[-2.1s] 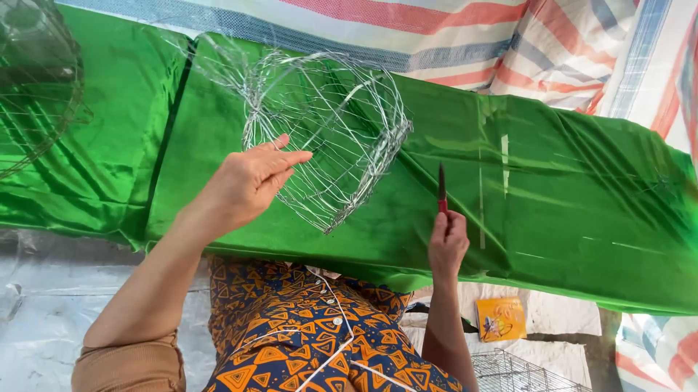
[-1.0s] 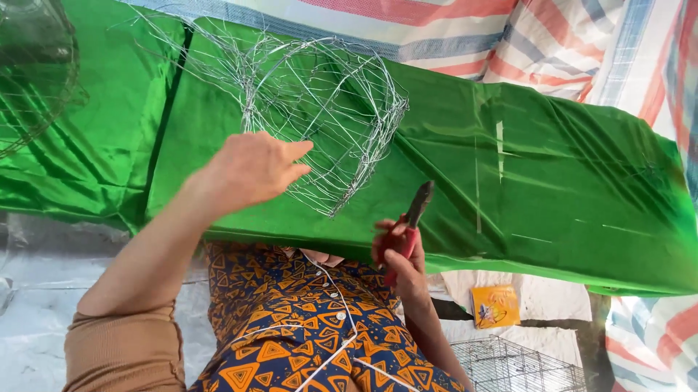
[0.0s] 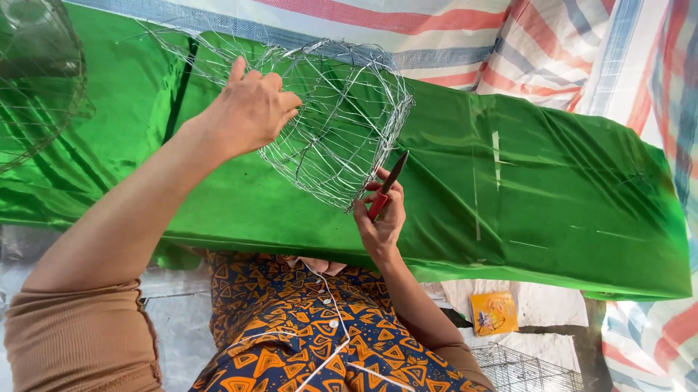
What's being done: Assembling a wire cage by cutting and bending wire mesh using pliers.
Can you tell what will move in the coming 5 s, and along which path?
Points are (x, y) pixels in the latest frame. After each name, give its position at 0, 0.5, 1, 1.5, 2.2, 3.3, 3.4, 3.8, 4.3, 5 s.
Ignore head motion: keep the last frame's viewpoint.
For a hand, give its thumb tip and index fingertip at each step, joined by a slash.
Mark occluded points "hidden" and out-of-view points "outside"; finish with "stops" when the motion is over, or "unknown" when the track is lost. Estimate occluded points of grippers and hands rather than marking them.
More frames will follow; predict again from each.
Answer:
red-handled pliers: (384, 192) (386, 191) (390, 191) (389, 193) (394, 190) (399, 212) (400, 210) (403, 205) (406, 201) (403, 196)
left hand: (294, 114)/(288, 114) (310, 134)/(288, 138) (306, 143)/(276, 144) (314, 137)/(295, 139) (342, 172)/(333, 131) (363, 151)/(341, 158) (364, 148)/(340, 157) (364, 145)/(338, 159) (364, 143)/(338, 157) (361, 140)/(336, 156)
right hand: (359, 200)/(370, 200) (361, 201)/(373, 201) (363, 203)/(377, 200) (365, 204)/(377, 201) (366, 203)/(379, 198) (387, 227)/(399, 215) (394, 225)/(405, 213) (399, 216)/(406, 207) (407, 207)/(411, 201) (400, 201)/(407, 196)

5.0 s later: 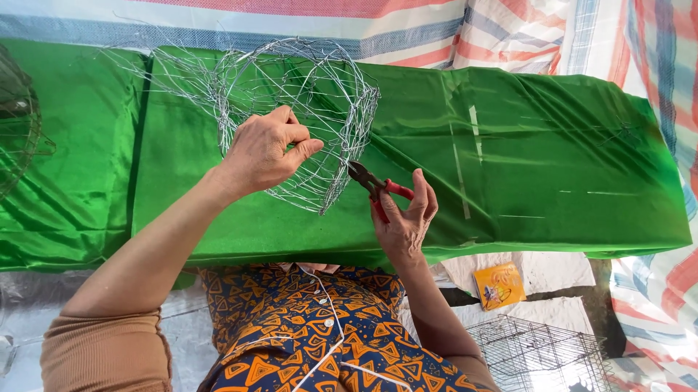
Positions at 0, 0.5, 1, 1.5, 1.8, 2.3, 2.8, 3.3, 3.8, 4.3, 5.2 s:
red-handled pliers: (377, 188) (369, 184) (368, 201) (366, 208) (369, 200) (372, 186) (381, 177) (379, 174) (360, 209) (357, 218) (358, 223)
left hand: (321, 139)/(300, 158) (317, 141)/(294, 154) (327, 156)/(296, 161) (331, 161)/(300, 167) (333, 163)/(301, 168) (328, 155)/(297, 163) (326, 154)/(294, 164) (324, 156)/(292, 163) (327, 165)/(294, 170) (326, 164)/(295, 168) (338, 169)/(322, 163)
right hand: (375, 194)/(380, 188) (367, 189)/(382, 182) (364, 224)/(372, 190) (359, 231)/(371, 198) (368, 210)/(386, 184) (370, 189)/(388, 171) (379, 167)/(393, 159) (377, 169)/(382, 153) (347, 220)/(350, 196) (360, 218)/(334, 210) (351, 247)/(338, 204)

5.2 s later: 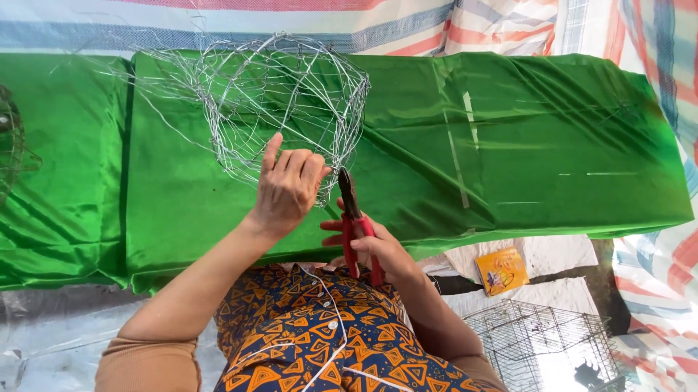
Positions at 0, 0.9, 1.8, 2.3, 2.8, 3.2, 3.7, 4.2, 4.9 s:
round silver wire cage: (285, 113) (281, 110) (286, 109) (288, 111) (291, 114) (297, 112) (296, 110) (297, 105) (289, 119)
red-handled pliers: (356, 221) (357, 221) (357, 223) (358, 215) (355, 225) (367, 211) (375, 198) (393, 177) (404, 175)
left hand: (331, 168)/(315, 162) (336, 172)/(321, 171) (336, 172)/(313, 178) (340, 170)/(317, 178) (335, 176)/(311, 179) (341, 176)/(318, 181) (342, 171)/(322, 175) (351, 153)/(332, 159) (285, 153)/(263, 127)
right hand: (350, 246)/(334, 203) (350, 238)/(342, 202) (358, 224)/(335, 213) (348, 223)/(347, 199) (359, 226)/(338, 215) (359, 221)/(367, 191) (376, 205)/(385, 178) (400, 181)/(409, 155) (406, 187)/(412, 162)

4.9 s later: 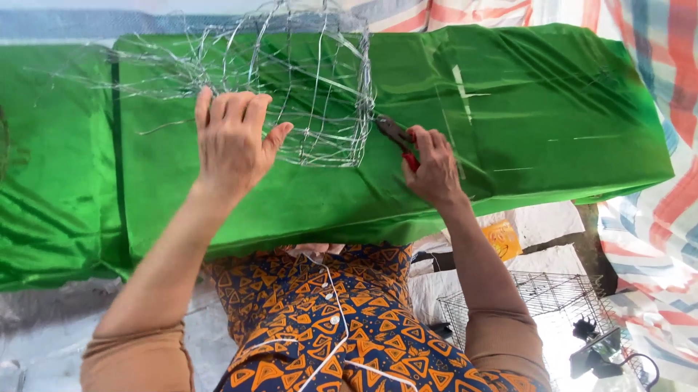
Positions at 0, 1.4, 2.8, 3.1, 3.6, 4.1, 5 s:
round silver wire cage: (292, 91) (311, 83) (329, 95) (335, 92) (324, 82) (325, 85) (355, 85)
red-handled pliers: (405, 146) (417, 134) (409, 172) (419, 168) (426, 151) (420, 167) (411, 164)
left hand: (290, 126)/(266, 101) (338, 136)/(313, 135) (318, 80)/(337, 79) (337, 91)/(355, 90) (387, 107)/(405, 103) (362, 112)/(377, 105) (347, 83)/(354, 69)
right hand: (408, 159)/(412, 133) (402, 153)/(406, 128) (393, 181)/(396, 156) (407, 177)/(409, 158) (424, 165)/(447, 144) (409, 179)/(424, 153) (397, 176)/(418, 151)

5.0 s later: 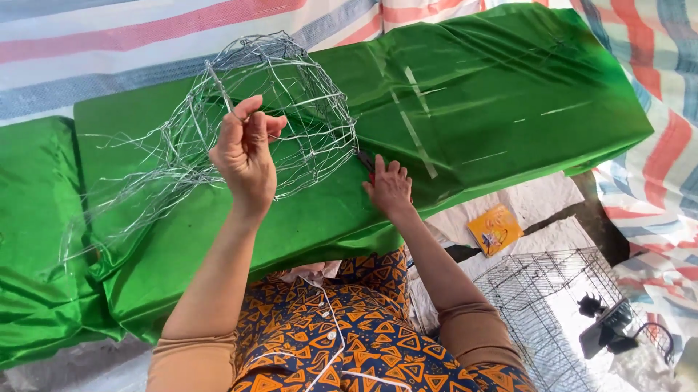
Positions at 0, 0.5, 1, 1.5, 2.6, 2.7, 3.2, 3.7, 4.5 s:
round silver wire cage: (265, 118) (266, 122) (262, 121) (265, 119) (274, 126) (280, 120) (286, 121) (268, 122) (262, 125)
left hand: (255, 118)/(261, 103) (241, 117)/(243, 107) (241, 120)/(244, 112) (261, 109)/(257, 92) (276, 181)/(267, 166) (282, 171)/(276, 161) (222, 123)/(215, 101) (300, 177)/(289, 172) (280, 182)/(274, 161)
right hand: (363, 185)/(379, 157) (344, 128)/(339, 114) (355, 115)/(350, 111) (355, 107)/(354, 104) (352, 151)/(355, 148) (360, 150)/(362, 148) (328, 174)/(324, 171) (309, 170)/(307, 160) (297, 181)/(302, 163)

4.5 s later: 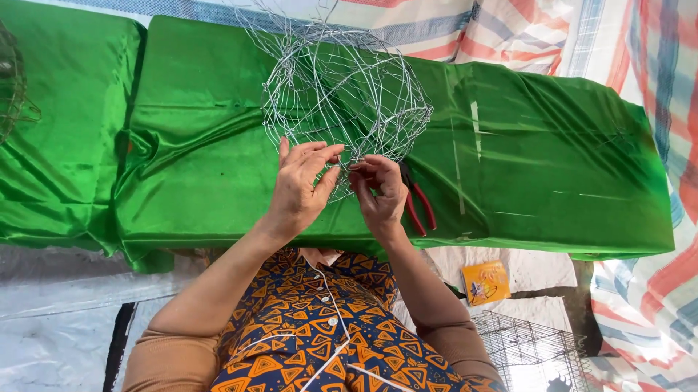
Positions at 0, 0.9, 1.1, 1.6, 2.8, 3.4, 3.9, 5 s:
round silver wire cage: (345, 109) (345, 113) (345, 113) (344, 111) (341, 106) (332, 106) (319, 114) (345, 110)
red-handled pliers: (413, 196) (413, 196) (413, 196) (413, 196) (413, 196) (412, 193) (435, 195) (401, 157)
left hand: (339, 169)/(343, 147) (329, 139)/(327, 121) (327, 142)/(326, 126) (334, 172)/(328, 154) (338, 174)/(329, 171) (313, 146)/(303, 138) (315, 161)/(307, 158) (346, 152)/(345, 152)
right hand: (353, 173)/(366, 159) (354, 149)/(364, 134) (354, 149)/(365, 135) (351, 176)/(354, 164) (365, 168)/(367, 159) (405, 213)/(420, 202) (428, 204)/(428, 203) (385, 179)/(394, 178)

